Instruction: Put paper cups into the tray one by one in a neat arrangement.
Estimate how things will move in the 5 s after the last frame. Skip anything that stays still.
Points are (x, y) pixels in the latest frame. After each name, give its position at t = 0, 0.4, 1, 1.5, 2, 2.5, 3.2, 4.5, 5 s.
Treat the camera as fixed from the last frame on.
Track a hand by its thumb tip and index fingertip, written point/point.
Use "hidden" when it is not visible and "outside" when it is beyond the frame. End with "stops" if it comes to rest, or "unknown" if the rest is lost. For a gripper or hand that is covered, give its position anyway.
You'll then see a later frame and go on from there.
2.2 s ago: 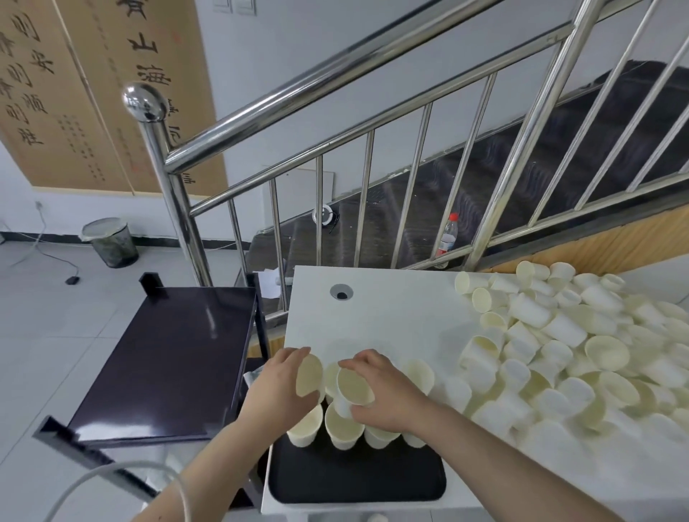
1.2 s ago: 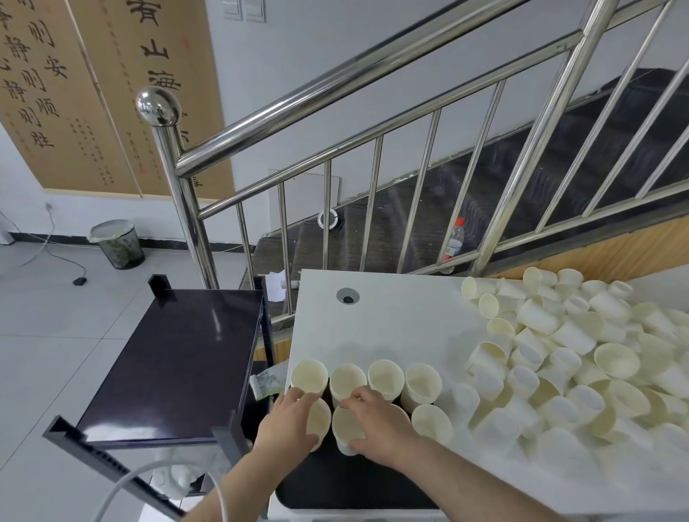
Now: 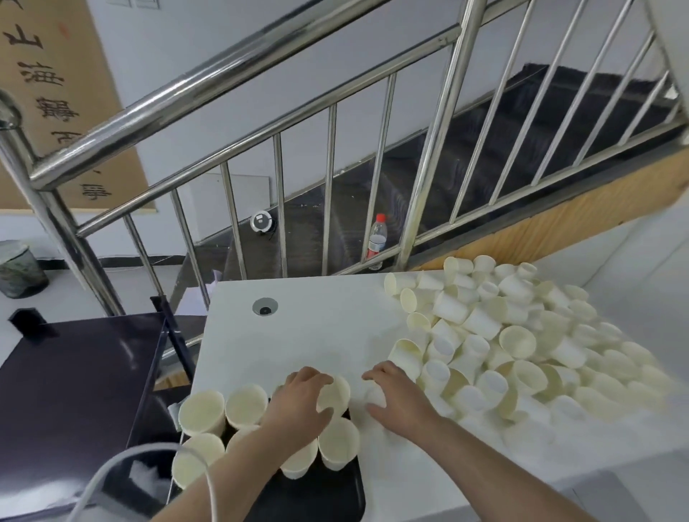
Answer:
white paper cup: (374, 396) (374, 396) (374, 369) (359, 351) (353, 351) (354, 349) (319, 346) hidden hidden
white paper cup: (400, 382) (400, 382) (400, 382) (400, 382) (400, 382) (397, 380) (377, 370) (345, 329) (354, 340)
left hand: (332, 401)/(334, 371) (384, 413)/(375, 381) (377, 368)/(362, 339) (362, 366)/(348, 335) (362, 363)/(342, 321) (366, 360)/(349, 322) (326, 359)/(309, 331) (357, 342)/(343, 306) (351, 350)/(344, 313)
right hand: (364, 399)/(360, 370) (408, 390)/(396, 365) (402, 376)/(396, 355) (384, 351)/(380, 349) (391, 355)/(380, 341) (401, 387)/(386, 363) (382, 371)/(370, 347) (362, 317)/(362, 320) (370, 338)/(357, 329)

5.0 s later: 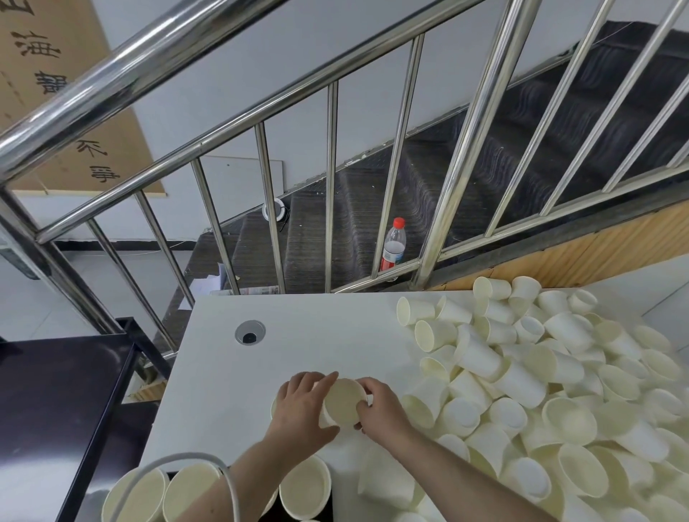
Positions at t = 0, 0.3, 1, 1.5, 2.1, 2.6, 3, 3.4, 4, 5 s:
white paper cup: hidden (305, 408) (299, 401) (289, 409) outside outside outside outside outside outside
white paper cup: (344, 403) (344, 413) (342, 408) (343, 409) outside outside outside outside outside outside
left hand: (339, 419)/(335, 364) (319, 417)/(310, 369) (307, 413)/(300, 368) (293, 434)/(286, 372) outside outside outside outside outside outside
right hand: (365, 401)/(351, 384) (362, 408)/(357, 389) (343, 424)/(335, 377) (335, 427)/(331, 371) outside outside outside outside outside outside

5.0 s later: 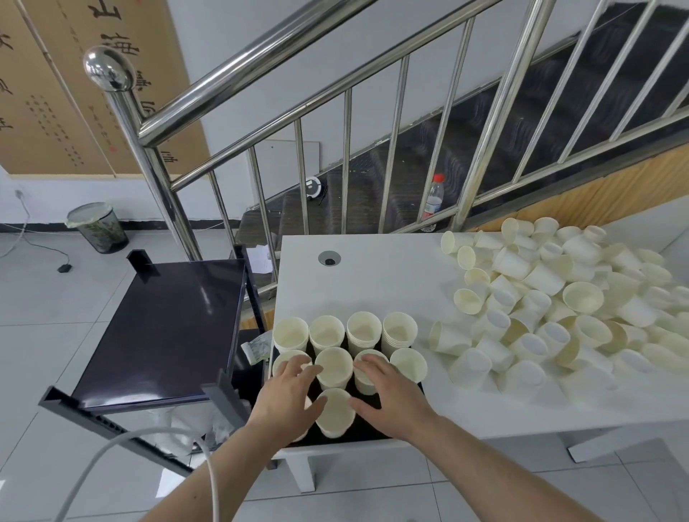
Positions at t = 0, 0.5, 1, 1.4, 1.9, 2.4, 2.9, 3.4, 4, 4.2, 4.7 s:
white paper cup: (449, 339) (449, 339) (449, 339) (449, 339) (462, 310) (436, 308) (444, 305) (445, 296) stops
white paper cup: (470, 368) (470, 368) (470, 368) (470, 368) (470, 368) (470, 368) (470, 364) (461, 360) (463, 332) (465, 327) (457, 317)
left hand: (328, 392)/(323, 360) (429, 357)/(426, 328) (455, 342)/(456, 313) (439, 338)/(445, 315) (462, 317)/(456, 289) (437, 319)/(434, 291) (440, 322)/(436, 288) (463, 348)/(457, 313) (476, 344)/(457, 309) (476, 336)/(458, 309) (477, 323)/(464, 285)
right hand: (348, 396)/(353, 356) (458, 360)/(458, 330) (487, 353)/(483, 325) (485, 333)/(480, 314) (470, 320)/(463, 295) (466, 340)/(455, 319) (478, 361)/(457, 337) (473, 355)/(456, 331) (483, 316)/(478, 310) (485, 310)/(479, 306) (472, 306)/(464, 301)

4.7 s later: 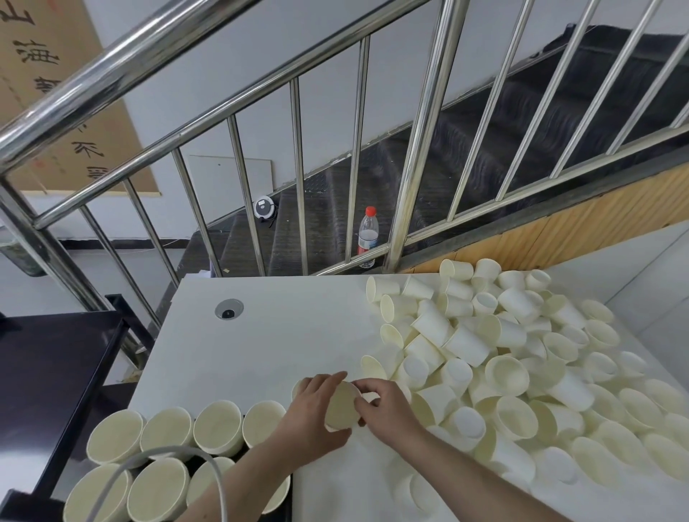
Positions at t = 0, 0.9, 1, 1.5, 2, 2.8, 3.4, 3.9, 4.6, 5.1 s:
white paper cup: (303, 390) (316, 387) (315, 384) (312, 381) (322, 379) outside outside outside outside outside
white paper cup: (342, 406) (346, 385) (343, 382) (340, 382) (357, 384) outside outside outside outside outside
left hand: (350, 427)/(347, 368) (313, 403)/(315, 364) (313, 401)/(314, 361) (314, 395)/(312, 351) (328, 391)/(324, 343) outside/(250, 509) outside outside outside (360, 516)/(358, 469)
right hand: (354, 397)/(346, 388) (354, 382)/(355, 359) (342, 387)/(348, 357) (338, 395)/(334, 354) (352, 398)/(352, 351) outside/(288, 506) outside/(253, 500) outside/(247, 499) outside/(304, 476) (396, 511)/(396, 462)

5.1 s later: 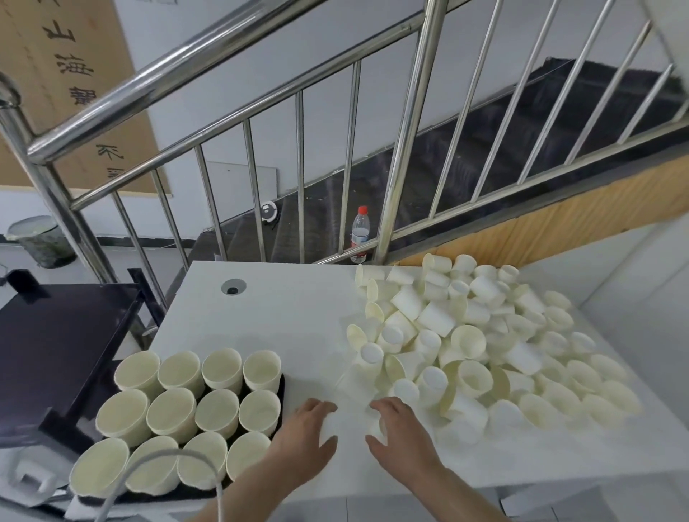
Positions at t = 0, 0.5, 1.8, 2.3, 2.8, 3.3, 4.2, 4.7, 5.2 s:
white paper cup: (357, 383) (357, 383) (318, 358) (324, 349) (324, 349) (324, 349) (328, 350) (293, 367) (148, 412)
white paper cup: (370, 357) (370, 357) (367, 353) (350, 345) (339, 343) (359, 357) (357, 356) (344, 365) (234, 399)
left hand: (336, 429)/(337, 397) (331, 370)/(330, 345) (315, 370)/(321, 336) (342, 351)/(328, 316) (352, 348)/(346, 314) (337, 365)/(335, 327) (329, 358)/(334, 323) (298, 380)/(296, 331) (161, 425)/(148, 369)
right hand: (365, 428)/(368, 395) (351, 386)/(358, 367) (361, 355)/(361, 337) (362, 326)/(363, 325) (358, 319)/(361, 321) (373, 351)/(365, 342) (352, 361)/(353, 327) (335, 380)/(332, 337) (219, 418)/(218, 365)

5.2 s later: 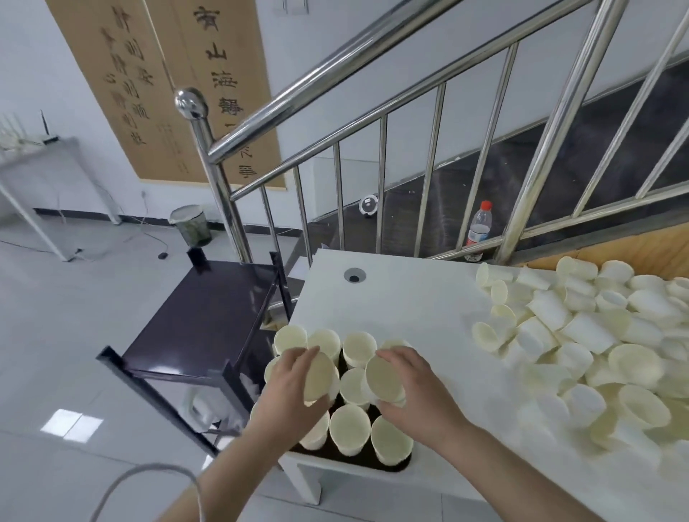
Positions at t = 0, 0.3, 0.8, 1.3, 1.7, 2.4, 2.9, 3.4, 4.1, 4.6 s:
white paper cup: (318, 378) (286, 358) (288, 368) (291, 373) (293, 372) (277, 373) stops
white paper cup: (384, 380) (340, 363) (325, 373) (323, 381) (323, 380) (314, 378) stops
white paper cup: (492, 334) (492, 334) (492, 334) (492, 334) (492, 334) (492, 334) (492, 334) (492, 334) (472, 326) (464, 332)
left hand: (329, 391)/(317, 340) (291, 368)/(285, 325) (289, 373)/(287, 333) (288, 377)/(290, 348) (293, 369)/(295, 342) (445, 396)/(443, 363) (494, 355)/(482, 324) (500, 338)/(481, 309) (479, 333)/(471, 306) (479, 342)/(469, 307)
right hand: (378, 395)/(374, 347) (328, 375)/(327, 332) (306, 380)/(315, 342) (309, 384)/(317, 355) (311, 384)/(321, 353) (469, 401)/(475, 369) (520, 365)/(525, 339) (511, 335)/(512, 315) (522, 342)/(522, 321) (513, 331)/(515, 313)

